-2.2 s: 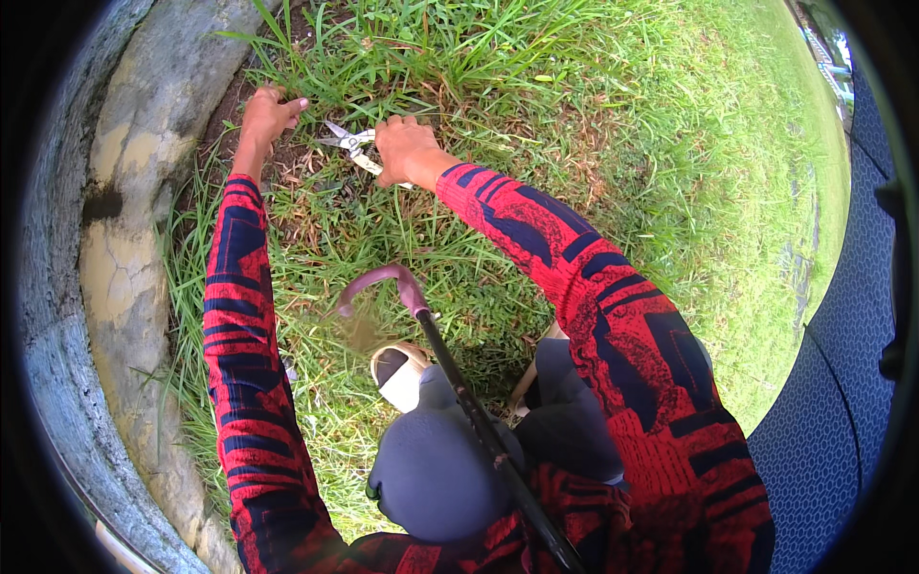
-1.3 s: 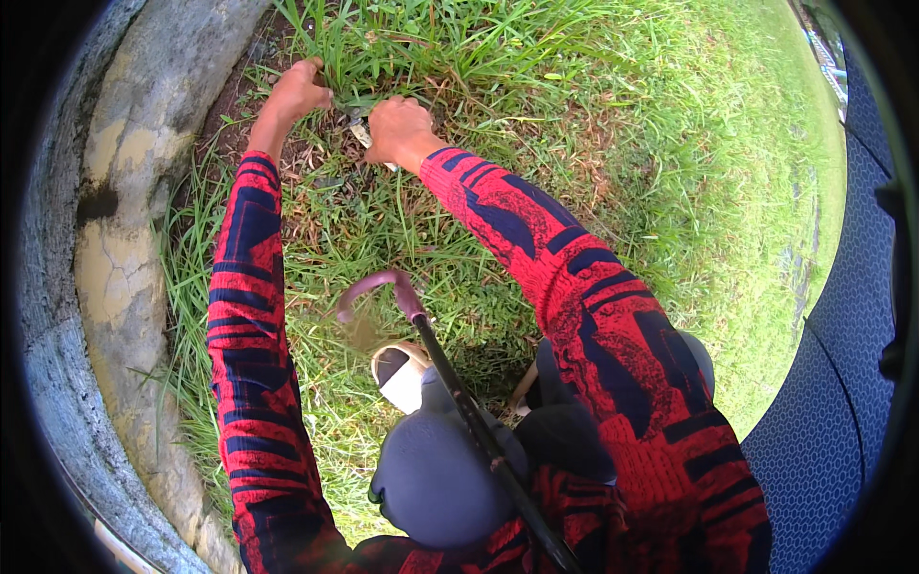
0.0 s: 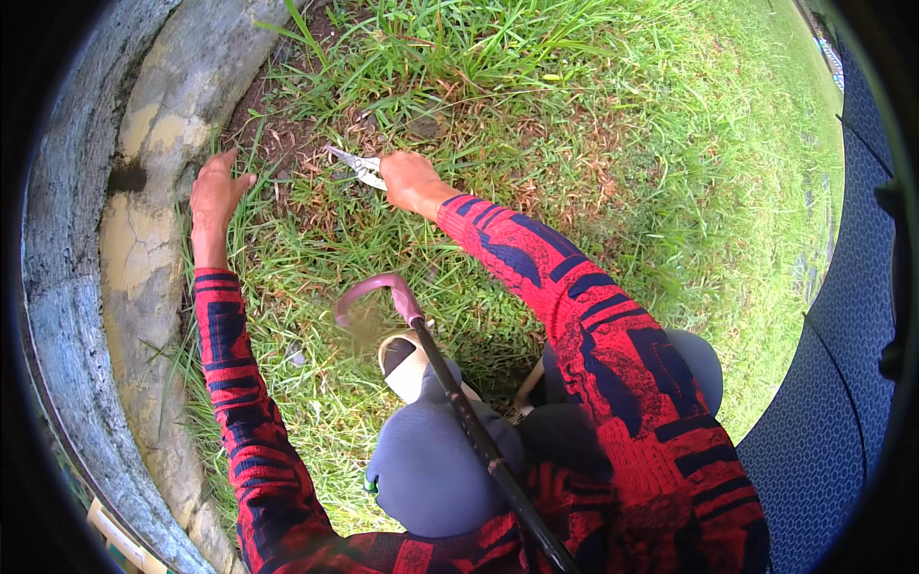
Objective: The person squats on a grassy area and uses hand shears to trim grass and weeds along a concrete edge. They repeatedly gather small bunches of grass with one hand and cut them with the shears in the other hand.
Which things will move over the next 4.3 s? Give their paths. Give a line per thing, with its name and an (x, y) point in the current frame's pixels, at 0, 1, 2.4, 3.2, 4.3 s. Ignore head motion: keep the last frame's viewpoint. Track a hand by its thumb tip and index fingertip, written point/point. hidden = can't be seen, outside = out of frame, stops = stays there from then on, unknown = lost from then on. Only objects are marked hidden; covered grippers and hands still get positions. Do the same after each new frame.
white-handled garden shears: (360, 168) (345, 124) (340, 110) (441, 150) (408, 115)
small bunch of grass: (304, 43) (310, 63) (300, 63) hidden hidden
left hand: (250, 179)/(233, 159) (329, 85)/(317, 90) (324, 89)/(317, 93) (311, 134)/(309, 98) (397, 83)/(380, 69)
right hand: (396, 187)/(395, 182) (366, 141)/(367, 136) (357, 122)/(358, 114) (466, 191)/(473, 144) (421, 140)/(436, 114)

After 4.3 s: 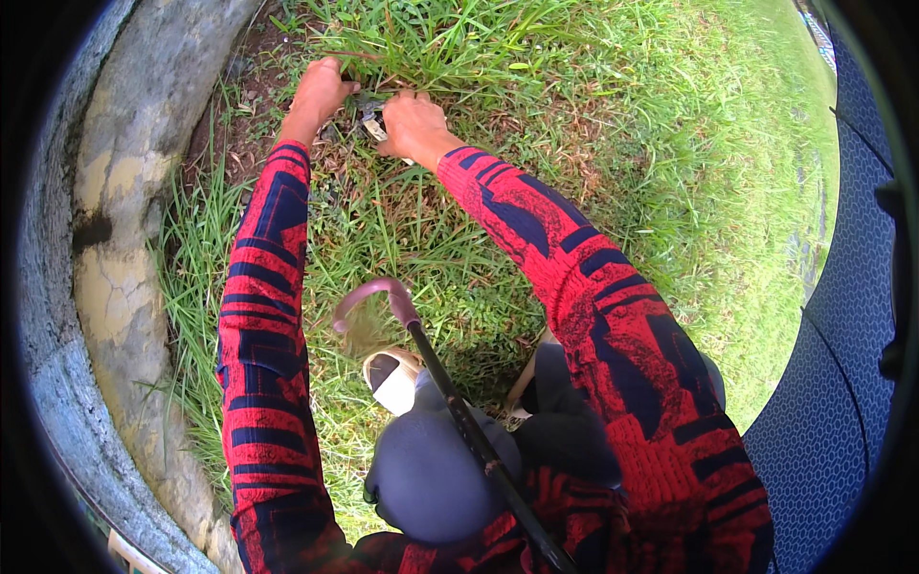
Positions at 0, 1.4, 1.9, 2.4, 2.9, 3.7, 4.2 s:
white-handled garden shears: (370, 121) (386, 128) (348, 118) (340, 117) (363, 115) (382, 134) (392, 135)
small bunch of grass: hidden hidden (325, 71) (324, 63) (278, 79) hidden hidden
left hand: (356, 86)/(338, 72) (281, 133)/(273, 101) (331, 87)/(326, 74) (327, 82)/(319, 73) (266, 72)/(265, 63) (367, 127)/(365, 127) (275, 140)/(276, 136)
right hand: (386, 146)/(400, 116) (412, 174)/(425, 125) (359, 148)/(380, 112) (347, 145)/(372, 111) (382, 151)/(396, 125) (424, 168)/(417, 107) (428, 171)/(429, 113)

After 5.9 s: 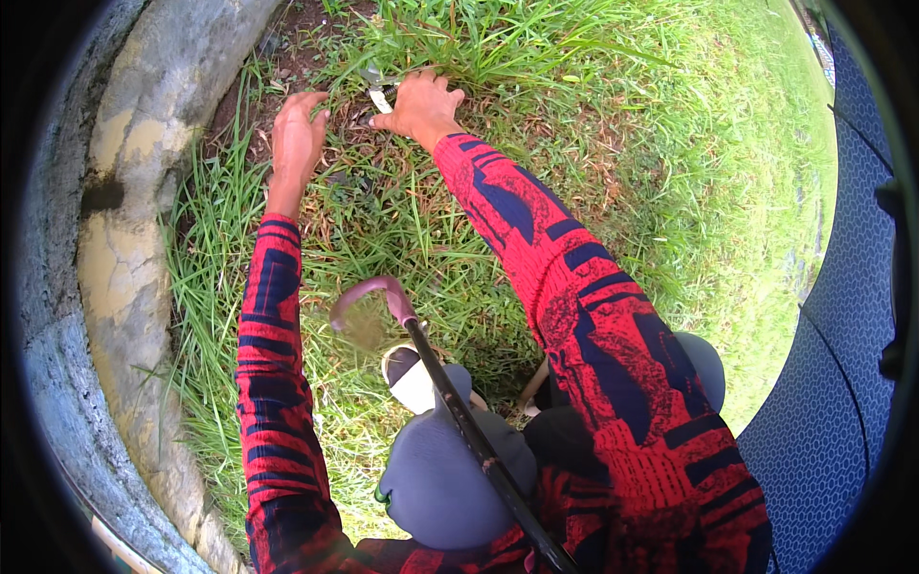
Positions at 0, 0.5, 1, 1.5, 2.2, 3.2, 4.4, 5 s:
white-handled garden shears: (376, 89) (387, 88) (407, 154) (525, 155) (507, 112) (529, 107) (475, 107) (480, 102)
bunch of long grass: hidden hidden hidden (429, 51) (470, 37) (436, 29) (454, 17) (483, 19)
left hand: (326, 108)/(320, 96) (333, 75)/(335, 49) (359, 81)/(355, 60) (449, 112)/(408, 97) (492, 81)/(470, 58) (465, 69)/(428, 66) (460, 52)/(437, 45) (474, 52)/(464, 46)
right hand: (378, 124)/(416, 85) (401, 128)/(426, 77) (445, 177)/(439, 127) (542, 199)/(557, 144) (509, 148)/(538, 103) (533, 145)/(554, 107) (475, 131)/(500, 99) (481, 136)/(510, 98)

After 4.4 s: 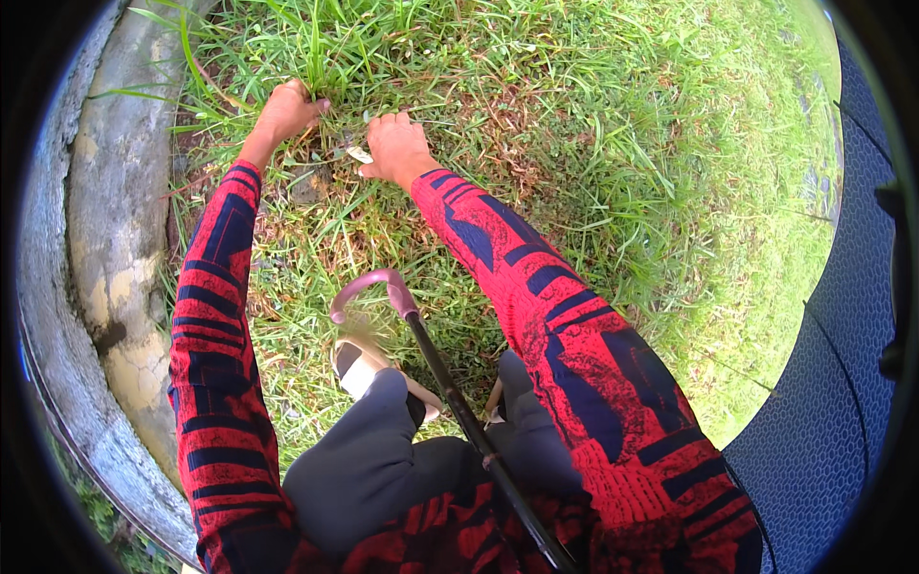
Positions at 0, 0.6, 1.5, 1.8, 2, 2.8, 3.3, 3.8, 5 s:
white-handled garden shears: (356, 151) (358, 145) (384, 133) (380, 138) (359, 149) (333, 150) (349, 141) (333, 165) (315, 164)
bunch of long grass: (310, 69) (334, 58) (219, 104) (156, 197) hidden hidden hidden hidden hidden
bunch of grass and weeds: hidden hidden hidden hidden hidden (265, 99) (222, 136) hidden hidden
left hand: (326, 102)/(308, 102) (338, 95)/(332, 90) (256, 136)/(253, 148) (185, 209)/(185, 220) (217, 250)/(203, 252) (300, 126)/(282, 127) (250, 154)/(243, 171) (231, 245)/(215, 230) (260, 161)/(258, 160)
right hand: (363, 175)/(381, 129) (368, 179)/(388, 126) (409, 160)/(407, 105) (406, 171)/(411, 118) (389, 176)/(391, 121) (354, 177)/(360, 136) (379, 171)/(385, 121) (369, 192)/(366, 139) (339, 196)/(342, 153)

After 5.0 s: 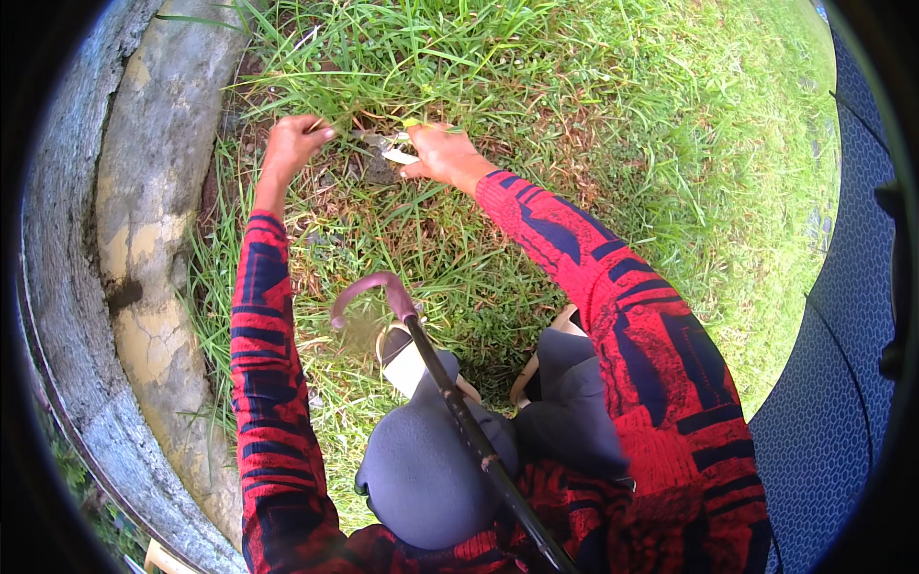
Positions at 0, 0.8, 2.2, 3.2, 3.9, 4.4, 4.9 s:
white-handled garden shears: (389, 146) (428, 141) (390, 116) (377, 137) (416, 117) (397, 119) (380, 121)
small bunch of grass: hidden hidden (343, 74) (334, 87) (236, 157) hidden hidden
left hand: (328, 133)/(324, 133) (389, 117)/(358, 94) (358, 90)/(349, 102) (354, 103)/(338, 104) (255, 177)/(244, 169) (355, 104)/(320, 119) (353, 85)/(329, 90)
right hand: (411, 182)/(418, 140) (457, 186)/(465, 142) (416, 132)/(418, 118) (402, 154)/(404, 130) (446, 154)/(451, 110) (426, 151)/(431, 106) (400, 146)/(408, 109)

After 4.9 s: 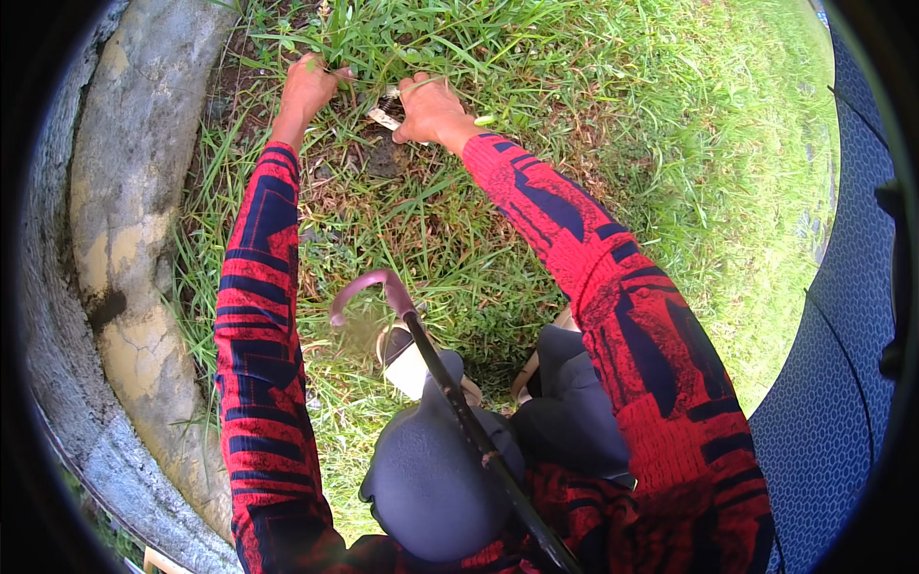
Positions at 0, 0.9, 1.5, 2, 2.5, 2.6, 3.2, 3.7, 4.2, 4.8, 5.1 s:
white-handled garden shears: (381, 108) (383, 97) (389, 113) (393, 114) (343, 83) (343, 99) (373, 61) (372, 113) (350, 108) (548, 170) (539, 125)
bunch of leafy weeds: (329, 49) (313, 35) hidden hidden hidden hidden hidden hidden hidden hidden hidden
left hand: (352, 68)/(325, 73) (344, 53)/(319, 71) (205, 227)/(194, 221) (299, 99)/(269, 84) (267, 62)/(260, 57) (243, 75)/(237, 68) (296, 145)/(288, 130) (209, 150)/(190, 139) (260, 100)/(252, 91) (441, 129)/(432, 102) (491, 115)/(477, 76)
right hand: (401, 135)/(411, 95) (407, 117)/(410, 99) (421, 148)/(425, 96) (425, 149)/(431, 95) (363, 117)/(385, 69) (364, 128)/(379, 80) (383, 96)/(412, 70) (400, 153)/(409, 99) (388, 130)/(386, 119) (577, 200)/(570, 154) (562, 164)/(566, 117)

